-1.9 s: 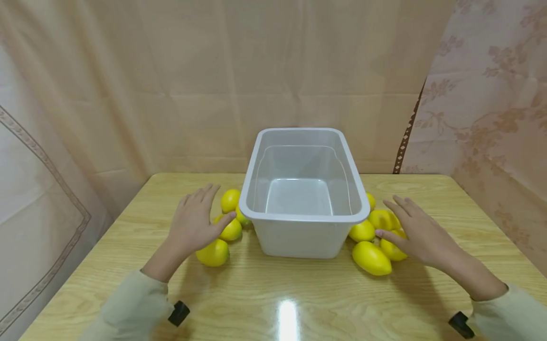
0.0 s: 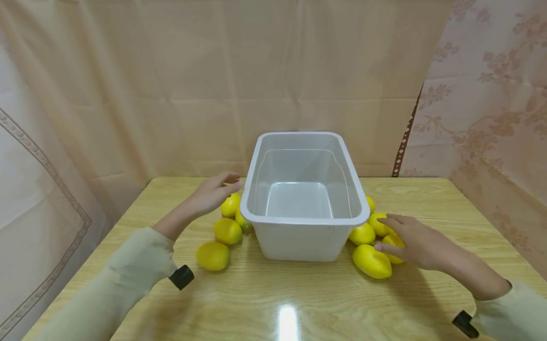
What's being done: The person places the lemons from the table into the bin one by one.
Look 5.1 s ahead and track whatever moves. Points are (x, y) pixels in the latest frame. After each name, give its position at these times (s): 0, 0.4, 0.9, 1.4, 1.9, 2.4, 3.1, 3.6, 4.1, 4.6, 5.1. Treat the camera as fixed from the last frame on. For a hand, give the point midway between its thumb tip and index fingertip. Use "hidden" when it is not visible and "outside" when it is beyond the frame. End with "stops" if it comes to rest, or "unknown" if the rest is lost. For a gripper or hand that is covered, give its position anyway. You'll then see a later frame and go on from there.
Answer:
yellow lemon: (372, 261) (372, 261) (372, 261) (372, 261) (372, 261) (372, 261) (371, 262) (367, 266) (366, 269) (366, 272) (367, 273)
left hand: (242, 180) (247, 176) (250, 173) (255, 174) stops
right hand: (376, 234) (374, 238) (376, 243) (377, 250) (374, 254) (369, 261) (362, 263) (357, 268) (359, 271) (361, 276) (363, 276)

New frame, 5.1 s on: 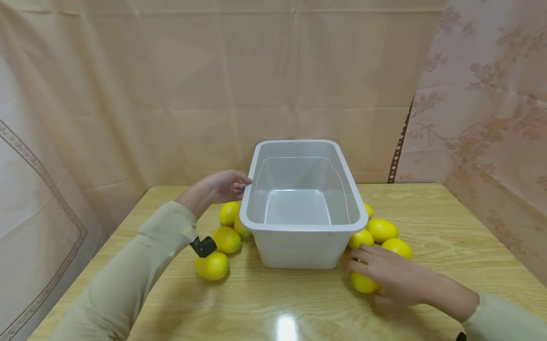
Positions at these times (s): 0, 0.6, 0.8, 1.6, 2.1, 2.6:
yellow lemon: (366, 279) (372, 274) (373, 270) (373, 249) (375, 238) (383, 235)
right hand: (362, 281) (366, 277) (367, 274) (365, 249) (365, 238) (375, 235)

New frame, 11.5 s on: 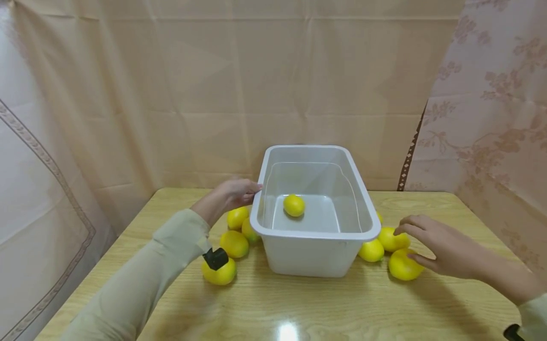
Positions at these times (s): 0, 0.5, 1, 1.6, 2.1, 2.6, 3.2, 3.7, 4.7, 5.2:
yellow lemon: (406, 264) (406, 264) (405, 265) (407, 271) (409, 277) (412, 272) (412, 257) (409, 243) (407, 225) (403, 216)
right hand: (399, 245) (401, 259) (397, 270) (401, 275) (399, 281) (404, 276) (405, 262) (401, 245) (399, 231) (394, 223)

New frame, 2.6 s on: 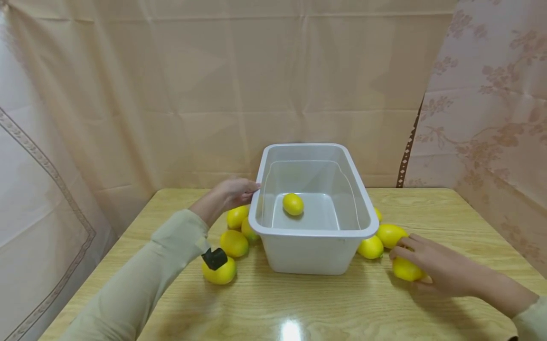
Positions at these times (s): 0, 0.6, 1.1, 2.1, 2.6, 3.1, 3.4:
yellow lemon: (409, 267) (409, 253) (405, 238) (403, 221) (399, 212) (397, 205) (397, 201)
right hand: (401, 272) (402, 258) (397, 241) (395, 227) (391, 219) (390, 212) (389, 206)

